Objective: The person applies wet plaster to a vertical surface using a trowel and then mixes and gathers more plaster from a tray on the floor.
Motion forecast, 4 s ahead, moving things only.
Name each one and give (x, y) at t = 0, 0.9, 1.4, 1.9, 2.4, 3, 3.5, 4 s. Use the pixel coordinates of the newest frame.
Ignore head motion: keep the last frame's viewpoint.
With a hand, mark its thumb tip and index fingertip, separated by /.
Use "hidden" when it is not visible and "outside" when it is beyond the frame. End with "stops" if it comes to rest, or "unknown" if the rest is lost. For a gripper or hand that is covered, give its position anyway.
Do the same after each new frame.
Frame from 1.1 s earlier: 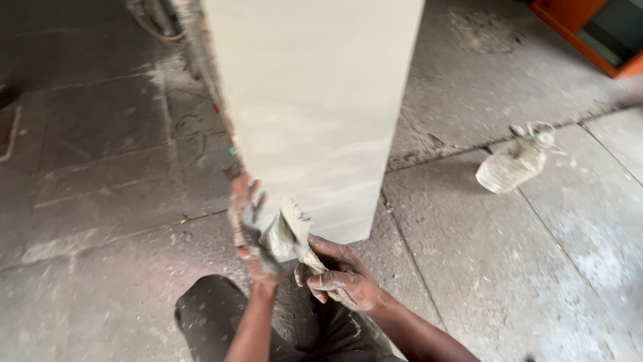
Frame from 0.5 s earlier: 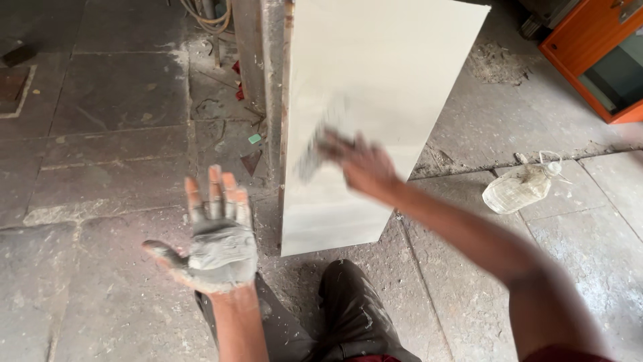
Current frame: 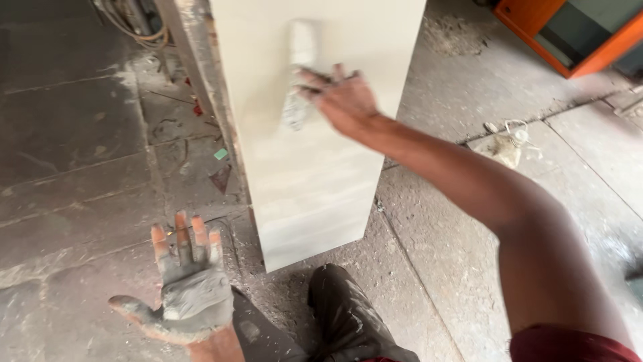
wide plaster-covered putty knife: (303, 80) (258, 239) (181, 16) (494, 60) (341, 263) (313, 304) (255, 199) (151, 73)
lump of grey plaster putty: (197, 296) (191, 331) (172, 358) (202, 317) (243, 301) outside outside outside
left hand: (110, 306)/(153, 225) (95, 345)/(152, 247) outside/(127, 286) (143, 303)/(187, 243) (180, 265)/(228, 213) outside/(145, 347) outside/(74, 307) outside
right hand: (345, 95)/(300, 86) (294, 244)/(250, 249) (231, 61)/(186, 12) (503, 78)/(492, 57) (360, 274)/(342, 282) (327, 330)/(316, 296) (261, 207)/(263, 203) (237, 121)/(165, 110)

